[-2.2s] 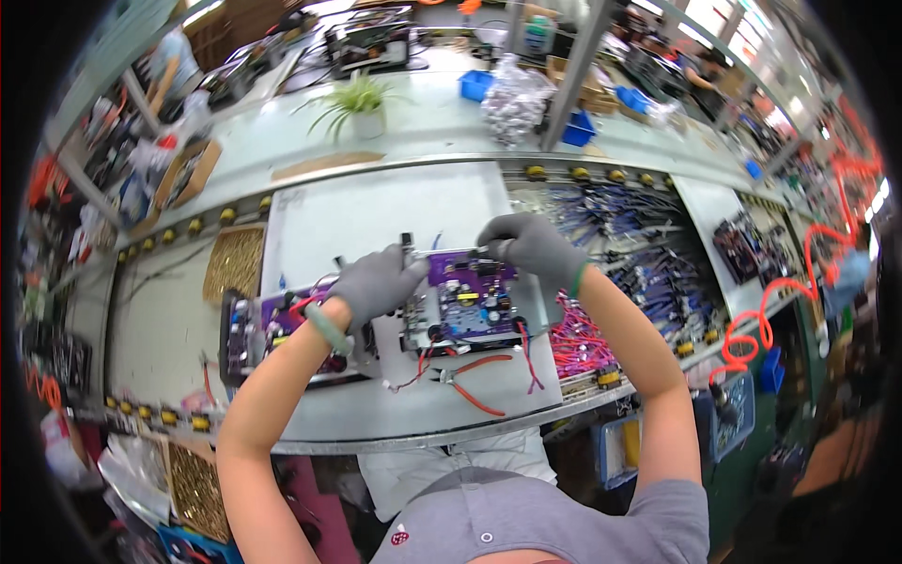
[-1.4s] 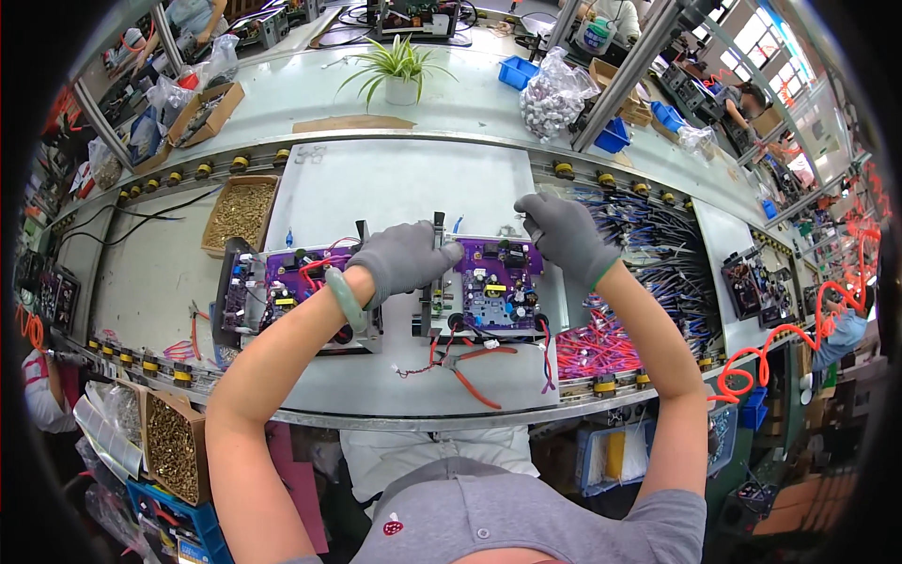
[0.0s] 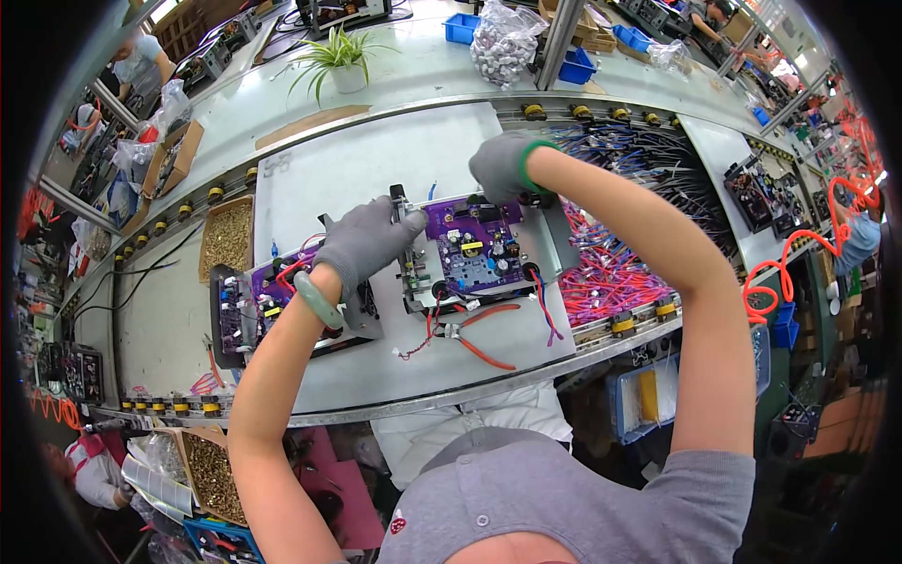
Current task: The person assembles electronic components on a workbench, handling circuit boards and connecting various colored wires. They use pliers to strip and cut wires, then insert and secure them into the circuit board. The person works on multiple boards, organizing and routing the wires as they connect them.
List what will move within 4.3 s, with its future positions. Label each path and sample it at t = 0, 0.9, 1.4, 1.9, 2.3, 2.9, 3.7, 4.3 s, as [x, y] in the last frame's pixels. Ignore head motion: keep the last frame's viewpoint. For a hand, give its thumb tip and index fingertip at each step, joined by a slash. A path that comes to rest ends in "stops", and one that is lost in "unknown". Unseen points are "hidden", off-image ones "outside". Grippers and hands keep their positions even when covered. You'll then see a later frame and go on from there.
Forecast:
red and blue wire pair: [545, 307] [524, 254] hidden hidden hidden hidden hidden hidden
left hand: [420, 213]/[384, 228] [463, 331]/[471, 322] [497, 231]/[495, 221] [490, 236]/[488, 232] [407, 217]/[394, 170] [418, 227]/[403, 190] [415, 224]/[401, 191] [426, 227]/[409, 189]
right hand: [505, 191]/[503, 187] [506, 240]/[499, 235] [514, 241]/[503, 232] [510, 234]/[512, 229] [512, 233]/[499, 228] [523, 239]/[513, 238] [518, 241]/[508, 237] [532, 238]/[515, 236]

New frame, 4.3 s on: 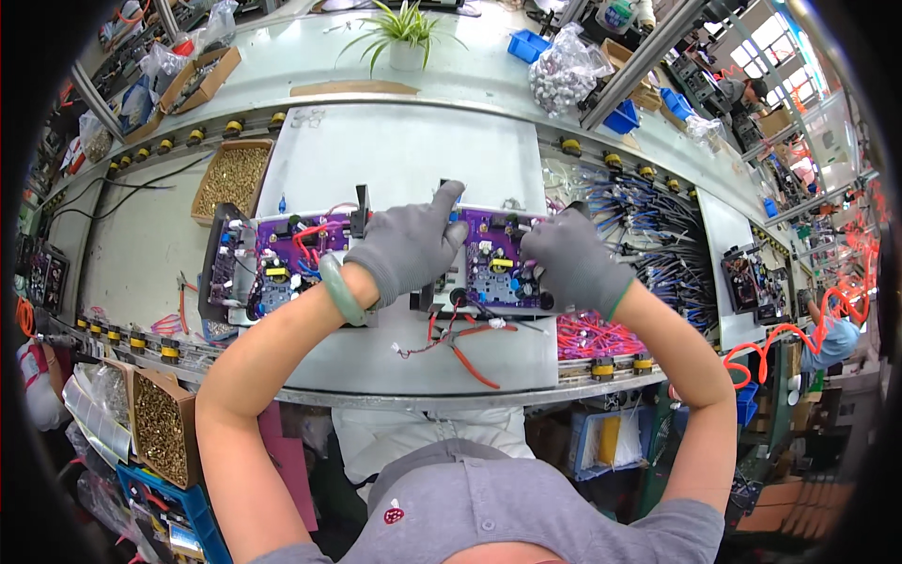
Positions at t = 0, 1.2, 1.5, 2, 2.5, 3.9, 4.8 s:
red and blue wire pair: hidden hidden [550, 281] [548, 280] [544, 265] [553, 263] [553, 263]
thin red-black wire with white plug: [427, 345] [427, 345] [427, 345] [427, 345] [427, 345] [427, 345] [459, 267]
thin black wire with white plug: [514, 323] [514, 323] [514, 323] [514, 323] [514, 323] [514, 323] [461, 279]
left hand: [460, 227]/[451, 184] [556, 266]/[537, 249] [543, 252]/[535, 236] [534, 263]/[537, 240] [450, 279]/[461, 236] [428, 364]/[413, 321] [449, 231]/[432, 228]
right hand: [551, 268]/[536, 261] [542, 257]/[544, 243] [546, 255]/[549, 246] [553, 255]/[559, 256] [540, 247]/[545, 248] [533, 303]/[538, 285] [472, 284]/[476, 278]

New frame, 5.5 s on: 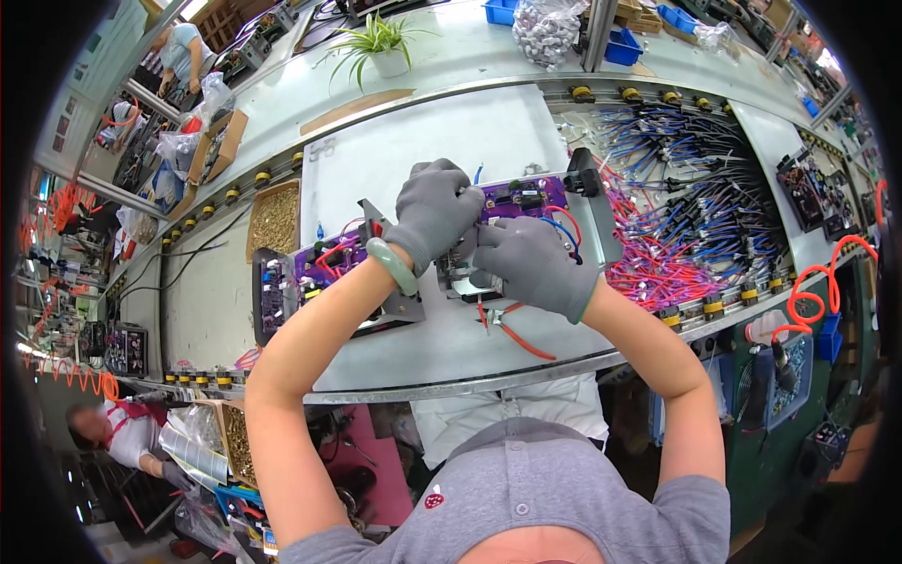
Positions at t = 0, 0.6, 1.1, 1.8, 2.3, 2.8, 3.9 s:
left hand: [476, 192]/[462, 193] [476, 192]/[460, 195] [410, 189]/[411, 185] [448, 203]/[447, 183] [446, 208]/[427, 227] [441, 209]/[424, 233] [441, 214]/[422, 224]
right hand: [485, 274]/[485, 265] [468, 272]/[475, 263] [454, 214]/[452, 209] [470, 212]/[460, 189] [492, 223]/[483, 216] [483, 229]/[478, 226] [476, 212]/[464, 191]

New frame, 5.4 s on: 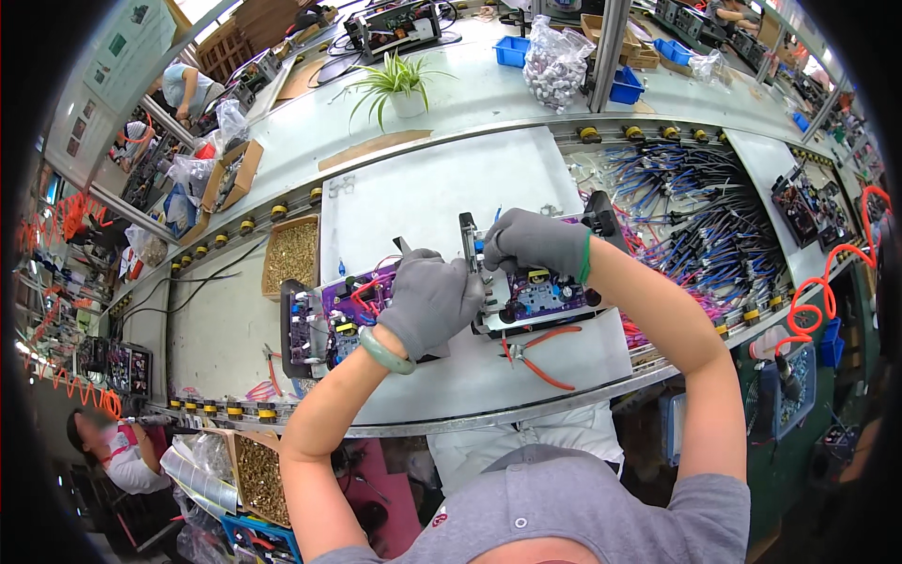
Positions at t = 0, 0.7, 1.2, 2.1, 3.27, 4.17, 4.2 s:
short pale cable with white connectors: hidden hidden hidden hidden [531, 276] [509, 254] [509, 254]
left hand: [472, 278]/[455, 285] [464, 277]/[454, 280] [456, 281]/[449, 279] [554, 403]/[567, 384] [517, 281]/[522, 267] [506, 248]/[507, 249] [506, 248]/[508, 249]
right hand: [492, 257]/[491, 268] [512, 289]/[510, 283] [561, 363]/[558, 343] [602, 267]/[600, 258] [590, 289]/[588, 268] [582, 231]/[585, 211] [582, 231]/[584, 211]

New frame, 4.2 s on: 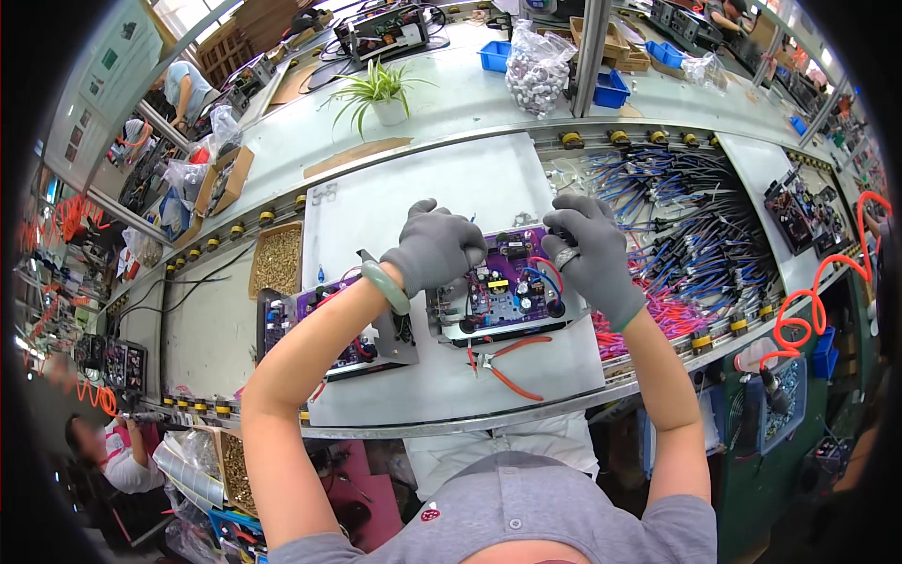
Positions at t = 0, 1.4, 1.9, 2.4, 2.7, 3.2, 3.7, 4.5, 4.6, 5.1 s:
short pale cable with white connectors: [478, 264] [458, 264] [442, 253] hidden hidden hidden hidden hidden hidden hidden
left hand: [474, 257]/[476, 258] [461, 251]/[463, 251] [452, 237]/[434, 243] [441, 277]/[418, 229] [450, 275]/[423, 239] [445, 276]/[424, 248] [445, 274]/[422, 256] [433, 250]/[414, 227] [432, 249]/[414, 226] [439, 228]/[413, 195]
right hand: [548, 241]/[551, 220] [550, 239]/[552, 220] [455, 255]/[457, 248] [464, 251]/[461, 246] [483, 252]/[477, 243] [479, 256]/[475, 250] [469, 260]/[465, 255] [633, 311]/[636, 306] [623, 311]/[627, 304] [632, 322]/[638, 317]

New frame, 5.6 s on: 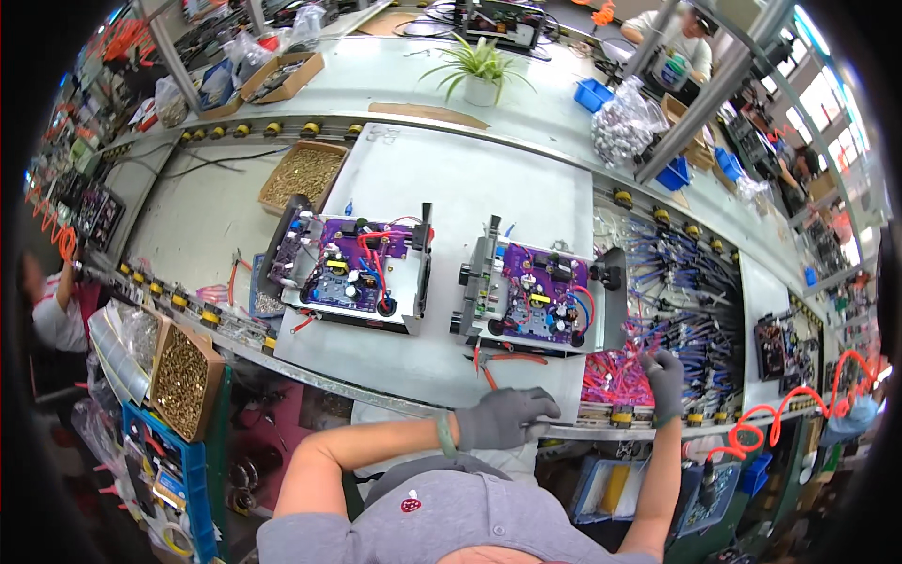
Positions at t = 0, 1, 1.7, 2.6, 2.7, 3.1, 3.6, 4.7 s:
red and purple wire pair: [650, 350] [578, 376] [582, 290] [559, 309] [564, 303] [575, 310] [567, 302] [568, 275]
left hand: [543, 429]/[553, 413] [547, 393]/[553, 384] [563, 275]/[557, 265] [534, 286]/[533, 280] [537, 286]/[537, 281] [550, 281]/[544, 276] [535, 285]/[531, 278] [545, 283]/[540, 276]
right hand: [645, 356]/[647, 366] [561, 392]/[569, 378] [579, 302]/[579, 297] [575, 305]/[568, 295] [581, 313]/[575, 302] [591, 315]/[585, 302] [584, 310]/[573, 303] [582, 288]/[587, 283]

